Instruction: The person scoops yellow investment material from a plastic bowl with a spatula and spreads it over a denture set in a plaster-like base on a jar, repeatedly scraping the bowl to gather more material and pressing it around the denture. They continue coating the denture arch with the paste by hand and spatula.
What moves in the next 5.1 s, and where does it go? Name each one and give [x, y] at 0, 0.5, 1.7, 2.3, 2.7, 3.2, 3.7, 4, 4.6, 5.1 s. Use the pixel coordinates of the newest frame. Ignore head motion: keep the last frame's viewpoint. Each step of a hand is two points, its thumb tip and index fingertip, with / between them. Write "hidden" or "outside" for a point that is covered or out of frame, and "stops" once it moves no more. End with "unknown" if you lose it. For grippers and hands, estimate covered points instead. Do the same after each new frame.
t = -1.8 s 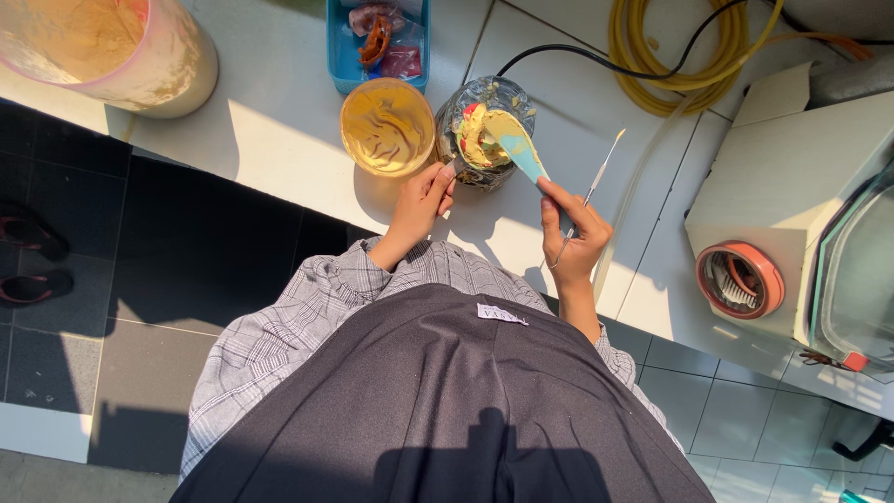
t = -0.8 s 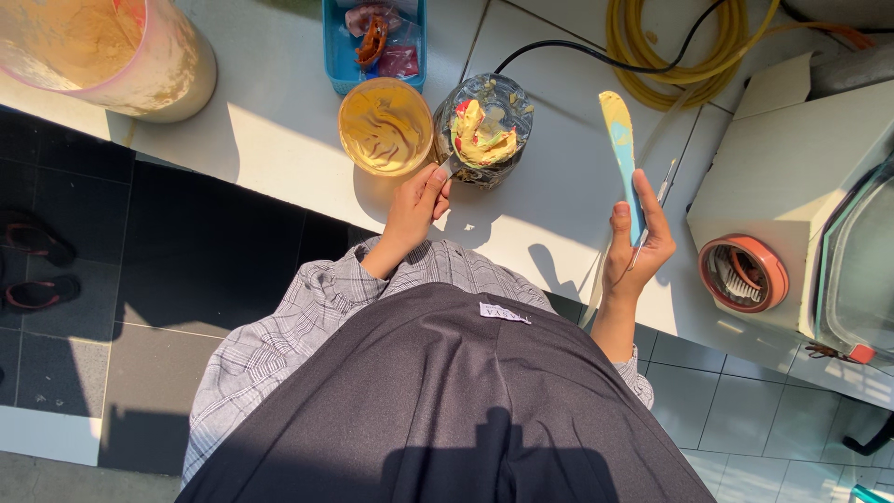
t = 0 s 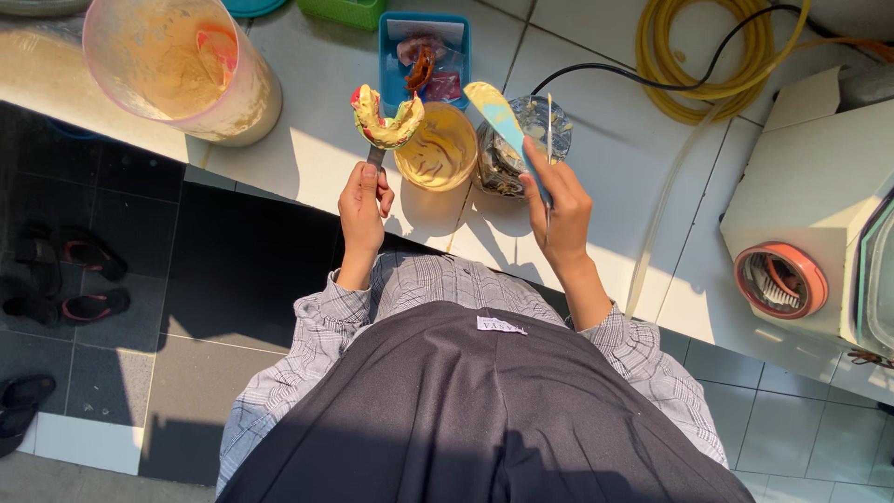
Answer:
dental impression tray with yellow paste: [386, 126] [407, 128] [463, 139] [455, 158] [451, 168] [459, 174] [438, 153] [456, 157] [447, 143] [517, 179]
light blue plastic spatula: [510, 133] [631, 146] [465, 185] [467, 194] [465, 200] [447, 235] [461, 233] [444, 232] [514, 229] [538, 225]
thin metal carving tool: [549, 161] [605, 175] [613, 167] stops
left hand: [367, 167]/[381, 188] [376, 157]/[384, 182] [424, 152]/[423, 176] [417, 171]/[416, 194] [410, 180]/[411, 203] [418, 189]/[417, 212] [406, 173]/[407, 196] [418, 175]/[417, 197] [411, 167]/[413, 190] [478, 200]/[477, 221]
right hand: [522, 180]/[529, 146] [638, 170]/[651, 171] [483, 217]/[477, 192] [486, 220]/[482, 202] [494, 236]/[480, 208] [454, 261]/[457, 235] [465, 262]/[471, 238] [443, 253]/[450, 231] [497, 271]/[514, 247] [518, 261]/[539, 240]

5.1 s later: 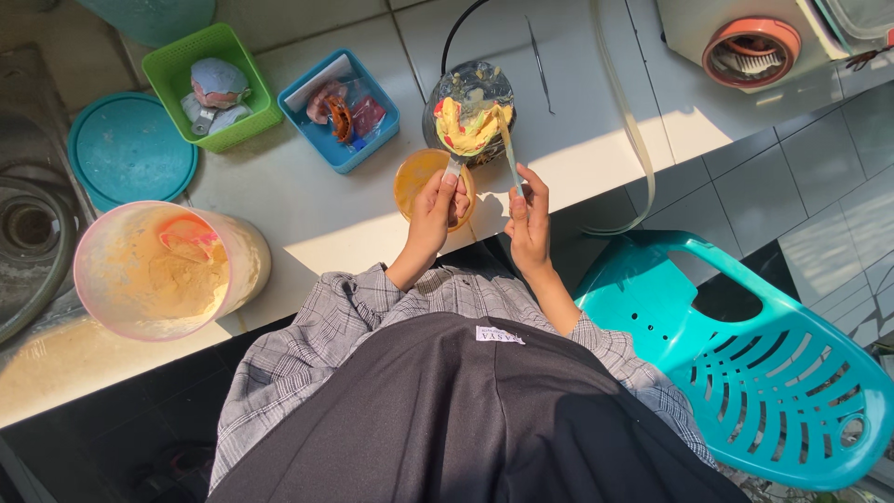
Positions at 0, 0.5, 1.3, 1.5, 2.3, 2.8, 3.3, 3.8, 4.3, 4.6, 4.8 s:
dental impression tray with yellow paste: [467, 134] [469, 121] [455, 121] stops
light blue plastic spatula: [511, 158] [514, 137] [559, 90] [558, 89] [554, 88] [452, 74] [444, 89] [443, 85] [440, 94] stops
left hand: [449, 176]/[461, 193] [471, 164]/[486, 176] [463, 159]/[480, 164] [462, 159]/[478, 161] [458, 155]/[475, 157] [457, 153]/[468, 154] [456, 152]/[471, 159] [454, 153]/[471, 161] [454, 153]/[471, 163] stops
right hand: [517, 198]/[520, 168] [524, 173]/[525, 147] [570, 130]/[571, 103] [569, 129]/[570, 101] [564, 130]/[566, 102] [490, 66]/[475, 56] [497, 76]/[470, 69] [494, 73]/[470, 64] [488, 78]/[463, 74] stops

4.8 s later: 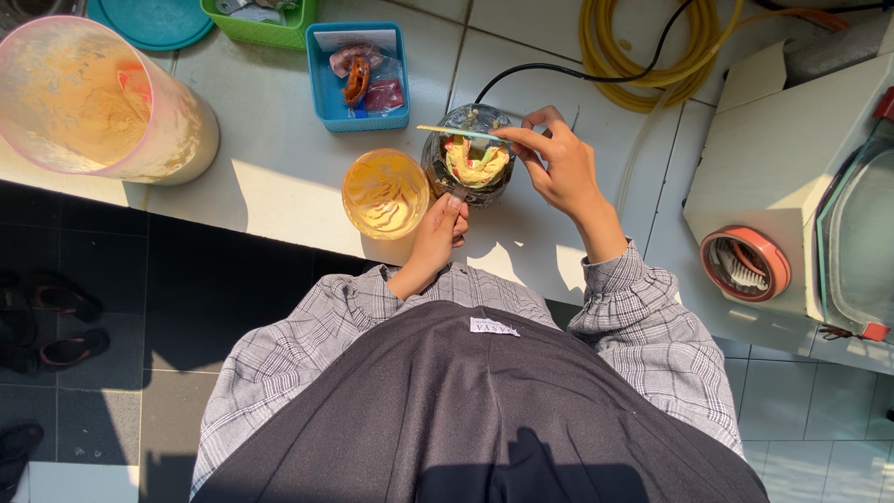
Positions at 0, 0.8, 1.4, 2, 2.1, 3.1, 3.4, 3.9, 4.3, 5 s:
dental impression tray with yellow paste: [474, 166] [470, 165] [469, 171] [470, 169] [470, 168] [468, 161] [469, 162] [472, 162] [473, 159] [479, 139]
light blue plastic spatula: [468, 133] [466, 133] [463, 135] [474, 142] [474, 137] [521, 164] [517, 168] [535, 176] [550, 196] [408, 181]
left hand: [454, 198]/[463, 217] [450, 202]/[458, 219] [450, 198]/[460, 214] [453, 196]/[461, 207] [454, 195]/[460, 206] [453, 193]/[464, 208] [455, 193]/[466, 208] [455, 192]/[466, 207] [459, 187]/[470, 204] [459, 182]/[463, 178]
right hand: [526, 150]/[497, 131] [525, 153]/[493, 130] [522, 144]/[492, 126] [526, 155]/[503, 136] [528, 154]/[503, 134] [534, 200]/[530, 174] [527, 204]/[527, 178] [562, 225]/[554, 193] [567, 218]/[567, 202] [436, 190]/[424, 175]

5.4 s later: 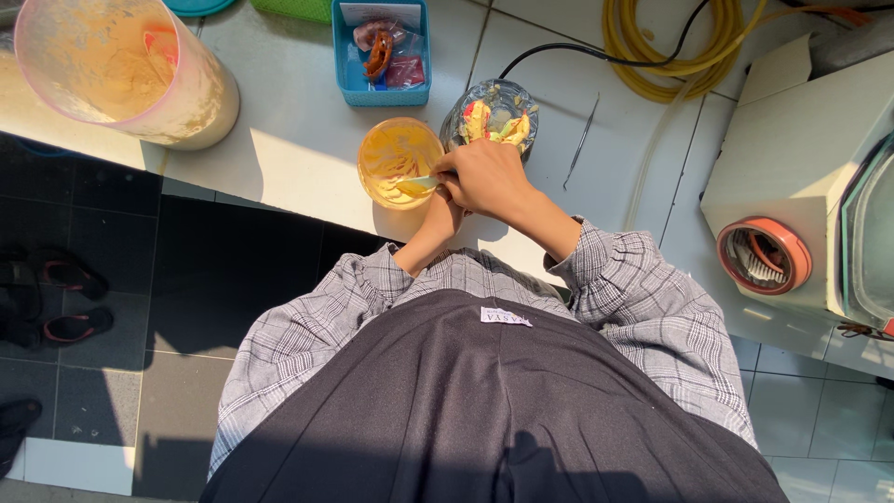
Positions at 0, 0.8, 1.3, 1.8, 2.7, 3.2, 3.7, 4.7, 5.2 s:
dental impression tray with yellow paste: [494, 127] [496, 135] [520, 127] [523, 133] [487, 146] [487, 149] [489, 149] [490, 111] [492, 114]
light blue plastic spatula: [423, 183] [576, 132] [591, 132] [584, 145] [629, 117] [637, 128] [628, 125] [501, 163] [511, 166]
left hand: [474, 167]/[478, 177] [472, 166]/[474, 189] [470, 153]/[458, 180] [467, 154]/[455, 182] [473, 181]/[483, 198] [473, 183]/[479, 201] [473, 181]/[478, 200] [477, 170]/[485, 163] [477, 178]/[482, 171]
right hand: [445, 182]/[438, 172] [602, 162]/[590, 146] [609, 151]/[593, 140] [615, 156]/[599, 147] [651, 155]/[654, 134] [649, 169]/[655, 148] [639, 165]/[634, 143] [530, 196]/[530, 165] [544, 203]/[546, 176]

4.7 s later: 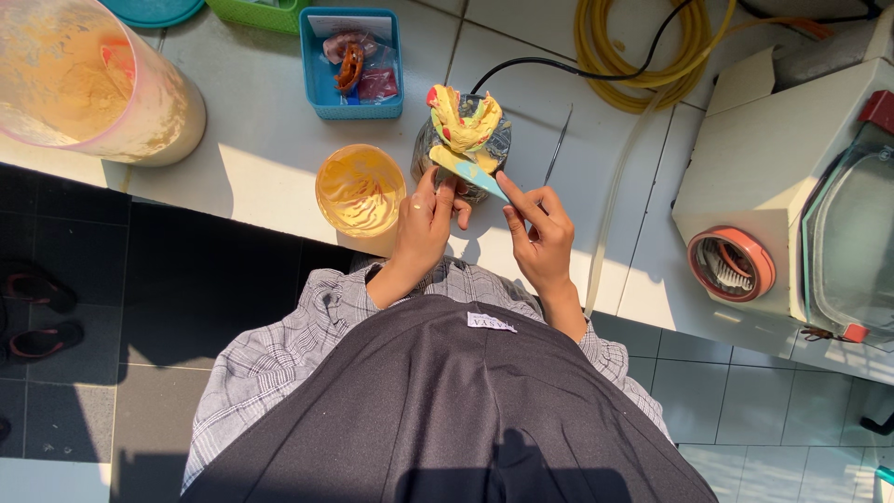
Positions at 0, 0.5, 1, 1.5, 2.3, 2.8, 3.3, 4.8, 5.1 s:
dental impression tray with yellow paste: [462, 123] [465, 126] [467, 126] [471, 137] [460, 133] [464, 159] [473, 162] [477, 158] [465, 150]
light blue plastic spatula: [475, 175] [484, 179] [479, 174] [536, 156] [547, 163] [587, 150] [578, 155] [536, 145] [541, 160]
left hand: [451, 182]/[459, 174] [451, 189]/[456, 182] [449, 193]/[450, 171] [452, 187]/[463, 201] [441, 185]/[456, 197] [448, 193]/[460, 208] [449, 191]/[461, 204] [447, 193]/[454, 213] [442, 188]/[450, 207]
right hand: [504, 207]/[503, 177] [518, 214]/[519, 188] [513, 212]/[512, 184] [550, 199]/[547, 172] [560, 206]/[563, 178] [597, 193]/[601, 172] [587, 187]/[594, 176] [556, 178]/[557, 160] [551, 197]/[554, 177]

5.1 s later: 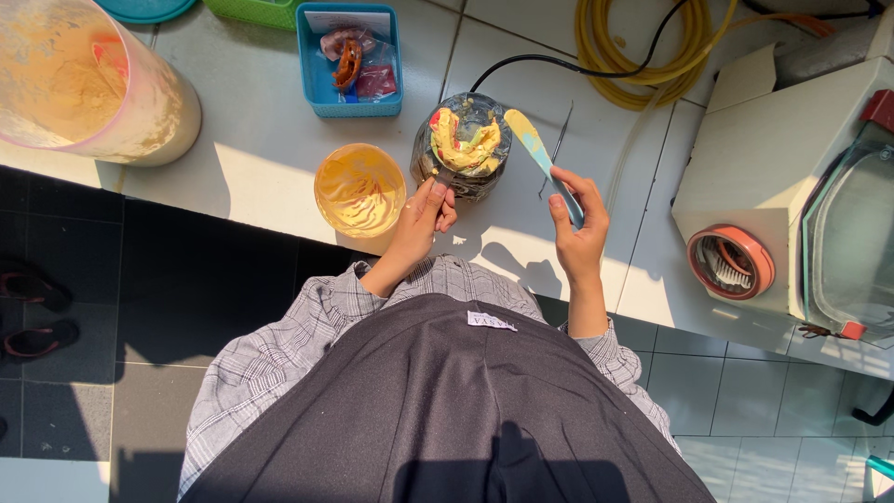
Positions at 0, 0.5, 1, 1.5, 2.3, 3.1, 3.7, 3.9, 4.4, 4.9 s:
dental impression tray with yellow paste: [464, 147] [451, 139] [467, 147] [464, 144] [464, 147] [424, 160] [433, 186] [456, 184] [442, 155] [441, 157]
light blue plastic spatula: [541, 156] [547, 166] [564, 173] [571, 170] [567, 178] [496, 190] [512, 210] [514, 211] [514, 205] [518, 186]
left hand: [440, 185]/[449, 204] [432, 182]/[445, 197] [445, 185]/[456, 202] [446, 184]/[454, 202] [443, 181]/[451, 198] [400, 201]/[410, 218] [400, 219]/[407, 237] [423, 220]/[429, 238] [427, 199]/[439, 215] [421, 199]/[431, 216]
right hand: [551, 194]/[554, 174] [559, 204]/[559, 183] [571, 209]/[574, 190] [572, 204]/[583, 184] [556, 208]/[551, 201] [456, 196]/[467, 211] [468, 201]/[476, 213] [466, 204]/[474, 212] [465, 193]/[486, 207] [459, 203]/[489, 204]

